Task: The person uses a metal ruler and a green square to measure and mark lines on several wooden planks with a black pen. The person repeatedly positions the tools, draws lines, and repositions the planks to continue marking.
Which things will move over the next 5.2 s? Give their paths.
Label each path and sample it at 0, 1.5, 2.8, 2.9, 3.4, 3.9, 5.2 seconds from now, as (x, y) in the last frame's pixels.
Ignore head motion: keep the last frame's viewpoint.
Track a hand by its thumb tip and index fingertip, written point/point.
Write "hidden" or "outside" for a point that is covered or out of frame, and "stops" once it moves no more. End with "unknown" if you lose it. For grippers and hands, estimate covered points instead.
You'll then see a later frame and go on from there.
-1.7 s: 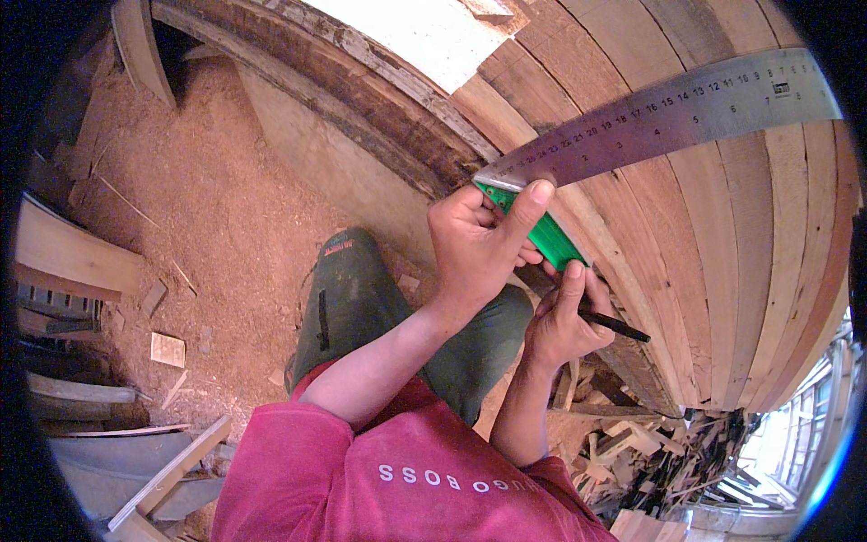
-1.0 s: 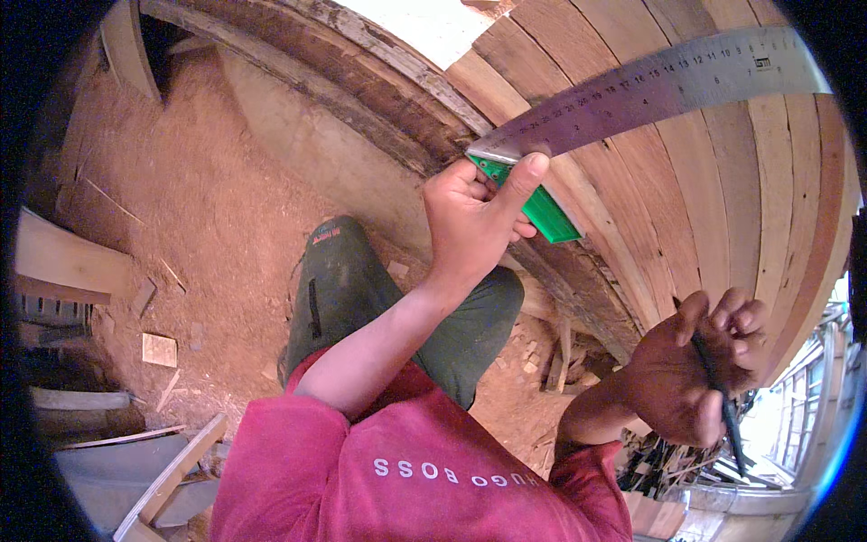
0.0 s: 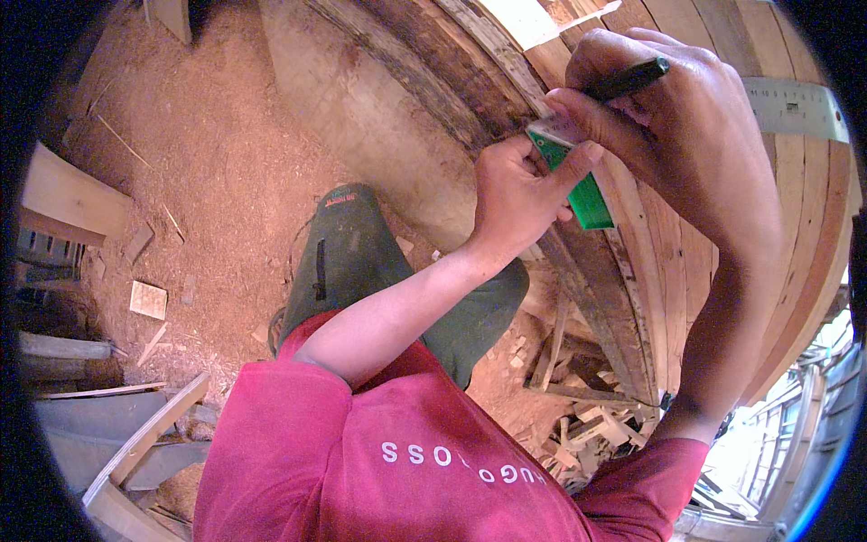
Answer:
metal try square with green handle: (564, 130) (638, 113) (631, 108) (631, 109) (629, 104) (633, 91) (570, 120)
black pen: (616, 85) (583, 252) (576, 250) (577, 251) (642, 307) (689, 154) (602, 52)
left hand: (592, 152)/(575, 170) (591, 148)/(572, 171) (587, 143)/(561, 172) (588, 143)/(565, 171) (580, 135)/(561, 163) (585, 135)/(566, 161) (586, 141)/(568, 163)
right hand: (564, 106)/(601, 88) (593, 246)/(599, 208) (598, 230)/(599, 191) (597, 230)/(600, 190) (622, 259)/(649, 224) (641, 132)/(666, 119) (588, 84)/(621, 77)

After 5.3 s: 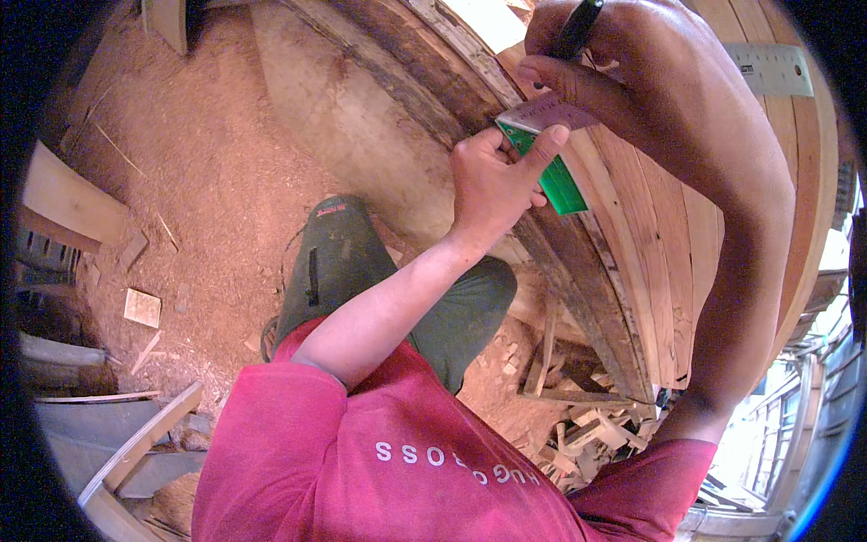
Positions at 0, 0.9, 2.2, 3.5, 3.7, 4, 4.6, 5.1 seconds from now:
metal try square with green handle: (569, 114) (603, 99) (583, 60) (579, 55) (577, 55) (576, 59) (506, 89) (558, 70)
black pen: (573, 33) (720, 203) (550, 224) (549, 223) (556, 223) (686, 249) outside outside
left hand: (558, 133)/(543, 154) (558, 134)/(540, 164) (534, 99)/(514, 134) (536, 94)/(518, 127) (536, 96)/(514, 128) (535, 94)/(518, 130) (535, 100)/(518, 132) (540, 99)/(523, 132)
right hand: (552, 64)/(590, 66) (707, 208)/(692, 182) (545, 192)/(571, 167) (542, 189)/(566, 160) (544, 197)/(568, 163) (656, 218)/(635, 201) (477, 17)/(515, 7) outside

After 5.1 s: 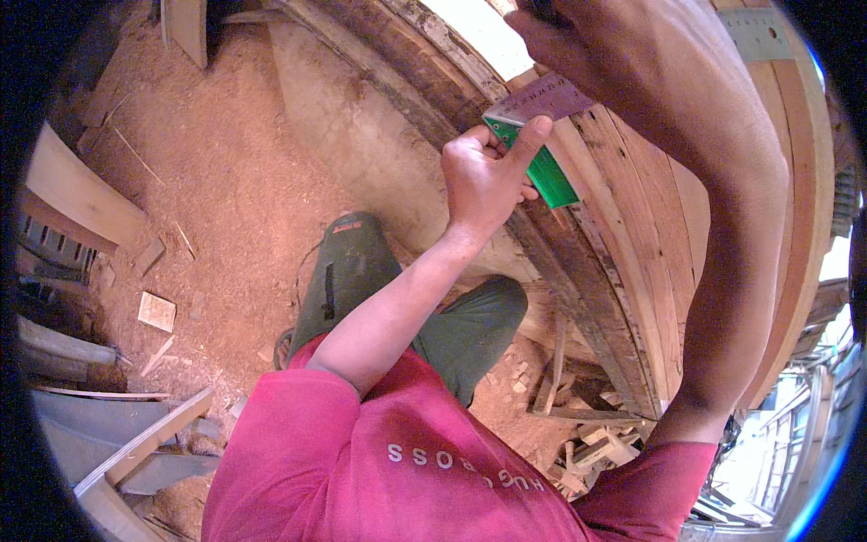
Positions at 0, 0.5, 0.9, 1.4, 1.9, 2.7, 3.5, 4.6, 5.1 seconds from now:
metal try square with green handle: (562, 95) (565, 95) (562, 90) (413, 257) (347, 204) (526, 210) (685, 371) (689, 359) (687, 362)
black pen: (542, 8) (691, 61) (788, 139) (717, 407) (456, 261) (631, 444) (628, 409) stops
left hand: (546, 123)/(530, 155) (542, 124)/(528, 153) (503, 139)/(488, 154) (370, 231)/(345, 204) (322, 217)/(325, 188) (394, 277)/(405, 273) (631, 381)/(670, 387) (631, 369)/(654, 380) (629, 363)/(654, 378)
right hand: (535, 21)/(546, 25) outside/(572, 3) (795, 104)/(756, 87) (714, 414)/(671, 382) (451, 280)/(438, 258) (644, 425)/(634, 416) (642, 396)/(647, 386) (642, 385)/(644, 379) (638, 385)/(646, 386)

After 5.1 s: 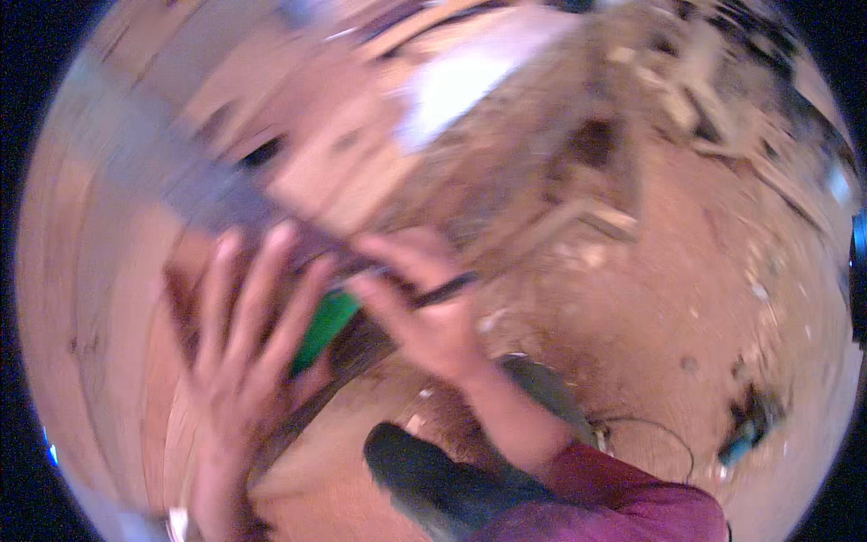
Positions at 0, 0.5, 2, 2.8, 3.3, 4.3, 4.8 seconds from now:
metal try square with green handle: (224, 196) hidden (568, 117) (570, 117) (574, 116) (584, 112) (578, 107)
black pen: (439, 291) (429, 260) (554, 207) (556, 206) (560, 205) (566, 207) (587, 208)
left hand: (300, 362)/(304, 268) (385, 348)/(366, 283) (516, 266)/(511, 227) (512, 285)/(509, 242) (507, 291)/(503, 254) (494, 308)/(489, 277) (462, 374)/(462, 352)
right hand: (353, 284)/(359, 240) (382, 268)/(373, 248) (548, 176)/(535, 162) (551, 177)/(537, 163) (552, 177)/(540, 162) (558, 174)/(548, 157) (573, 188)/(544, 178)

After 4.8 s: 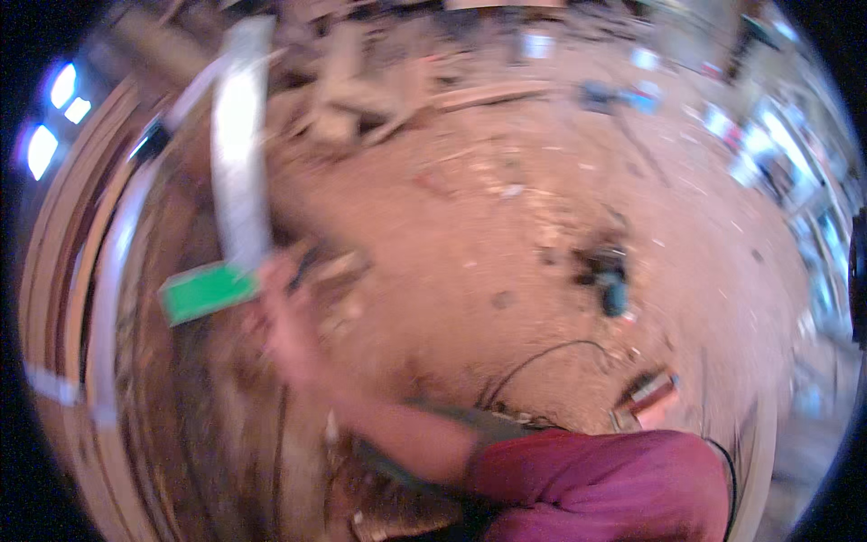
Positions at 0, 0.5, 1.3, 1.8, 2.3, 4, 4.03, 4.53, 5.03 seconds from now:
metal try square with green handle: (241, 190) (187, 238) hidden hidden hidden hidden hidden hidden hidden
black pen: (301, 271) (272, 333) (195, 465) (202, 448) (200, 445) (166, 478) (167, 480) (193, 474) (194, 487)
left hand: (346, 459)/(332, 442) (350, 479)/(325, 470) outside/(147, 507) outside/(136, 501) outside/(136, 498) outside/(133, 497) outside/(135, 498) outside/(132, 497) outside/(133, 497)
right hand: (274, 266)/(253, 273) (239, 305)/(228, 307) (169, 497)/(162, 488) (161, 482)/(150, 462) (156, 478)/(148, 465) (157, 488)/(140, 475) (157, 489)/(142, 477) (176, 482)/(161, 477) (176, 485)/(161, 487)

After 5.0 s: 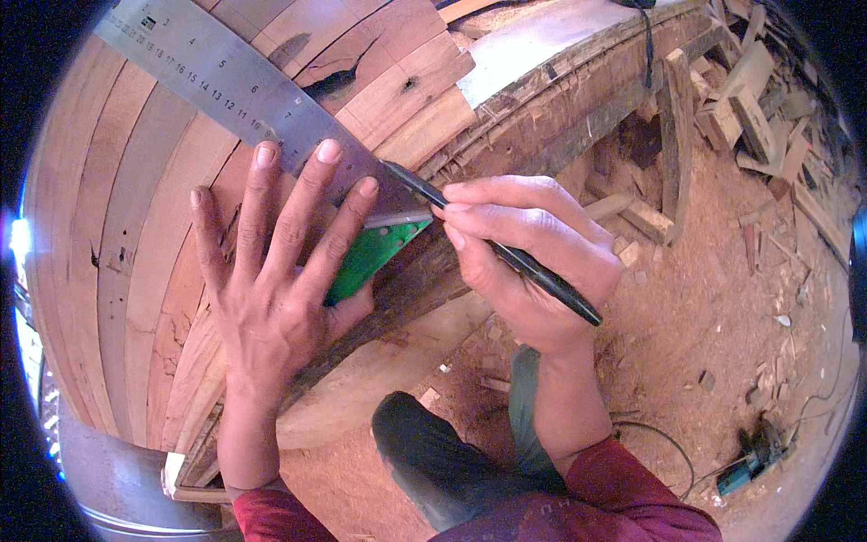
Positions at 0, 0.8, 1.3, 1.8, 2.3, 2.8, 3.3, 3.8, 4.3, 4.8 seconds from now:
black pen: (493, 243) (494, 247) (543, 233) (512, 230) (507, 223) (507, 218) (505, 213) (493, 197) (486, 192) (472, 198)
left hand: (349, 278)/(370, 185) (349, 270)/(362, 185) (347, 269)/(369, 185) (364, 264)/(369, 178) (362, 267)/(372, 176) stops
right hand: (461, 223)/(463, 209) (460, 233)/(460, 218) (517, 214)/(525, 201) (488, 213)/(491, 195) (474, 213)/(485, 195) (482, 205)/(482, 186) (480, 203)/(482, 183) (463, 191)/(465, 169) (457, 186)/(460, 160) (442, 187)/(452, 162)

